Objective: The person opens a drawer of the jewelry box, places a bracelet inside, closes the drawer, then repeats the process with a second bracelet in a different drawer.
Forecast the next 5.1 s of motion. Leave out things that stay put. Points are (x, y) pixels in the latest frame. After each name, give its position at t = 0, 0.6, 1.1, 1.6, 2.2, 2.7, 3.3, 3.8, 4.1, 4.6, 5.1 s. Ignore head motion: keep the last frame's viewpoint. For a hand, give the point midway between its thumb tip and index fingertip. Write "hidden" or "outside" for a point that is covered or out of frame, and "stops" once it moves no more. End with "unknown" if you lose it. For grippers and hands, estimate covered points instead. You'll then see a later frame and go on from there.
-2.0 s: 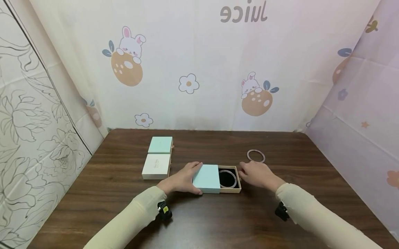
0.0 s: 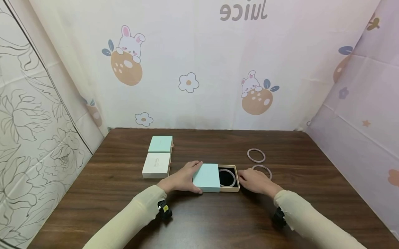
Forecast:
right hand: (246, 181) (242, 180) (239, 180) (236, 180) (233, 181) (229, 180) (225, 180) (224, 179) (224, 179) (227, 178) (225, 168)

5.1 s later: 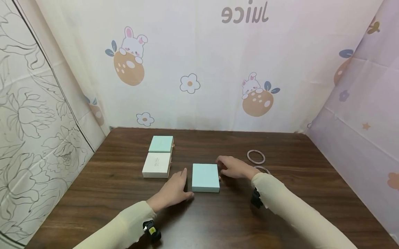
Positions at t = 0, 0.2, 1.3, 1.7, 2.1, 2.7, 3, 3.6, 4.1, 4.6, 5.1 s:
light blue jewelry box: (206, 177) (206, 177) (208, 174) (211, 171) (214, 166) (215, 149) (213, 141) (211, 137) stops
left hand: (196, 182) (199, 185) (205, 181) (206, 173) (207, 163) (207, 141) (207, 131) stops
right hand: (224, 168) (222, 168) (226, 172) (230, 175) (233, 172) (232, 161) (230, 153) (227, 147) (225, 150) (223, 147) (223, 147)

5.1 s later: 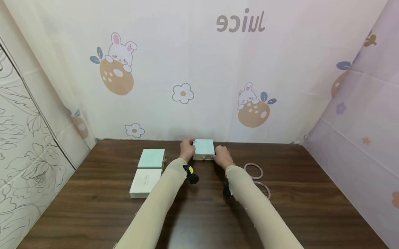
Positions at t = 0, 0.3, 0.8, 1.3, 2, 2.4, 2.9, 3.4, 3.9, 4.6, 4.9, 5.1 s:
white jewelry box: (144, 182) (144, 182) (144, 182) (144, 182) (144, 182) (144, 181) (144, 182) (144, 182) (145, 182) (161, 183) (171, 186) (175, 187)
left hand: (200, 143) (200, 142) (194, 139) (174, 153) (149, 175) (145, 181) (147, 182) (147, 181) (149, 180) (164, 180) (175, 183) (180, 184)
right hand: (218, 159) (223, 158) (222, 156) (204, 167) (173, 180) (165, 188) (162, 186) (160, 187) (163, 187) (179, 188) (189, 191) (194, 192)

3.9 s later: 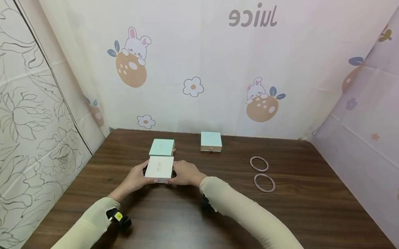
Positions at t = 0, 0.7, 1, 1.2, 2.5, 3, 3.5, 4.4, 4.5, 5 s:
white jewelry box: (159, 169) (174, 171) (183, 173) (187, 174) (206, 184) stops
left hand: (160, 170) (175, 170) (184, 173) (189, 174) (204, 184) (202, 184) (205, 181) (208, 183) stops
right hand: (173, 176) (188, 177) (197, 181) (203, 182) (221, 192) (222, 190) (228, 182) (226, 185) stops

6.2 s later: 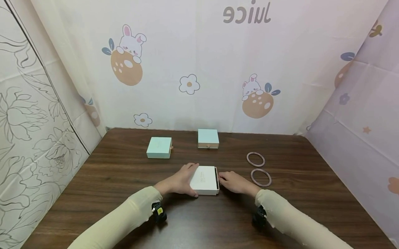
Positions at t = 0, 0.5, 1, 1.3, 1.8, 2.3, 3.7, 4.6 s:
right hand: (226, 182) (227, 182) (228, 182) (228, 182) (229, 182) (230, 183) (233, 183) (236, 184)

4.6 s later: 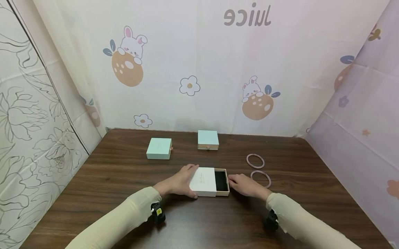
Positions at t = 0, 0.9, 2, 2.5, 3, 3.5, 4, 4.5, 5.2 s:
right hand: (236, 185) (238, 185) (241, 185) (241, 185) (242, 186) (242, 185) (242, 186) (242, 186) (255, 182)

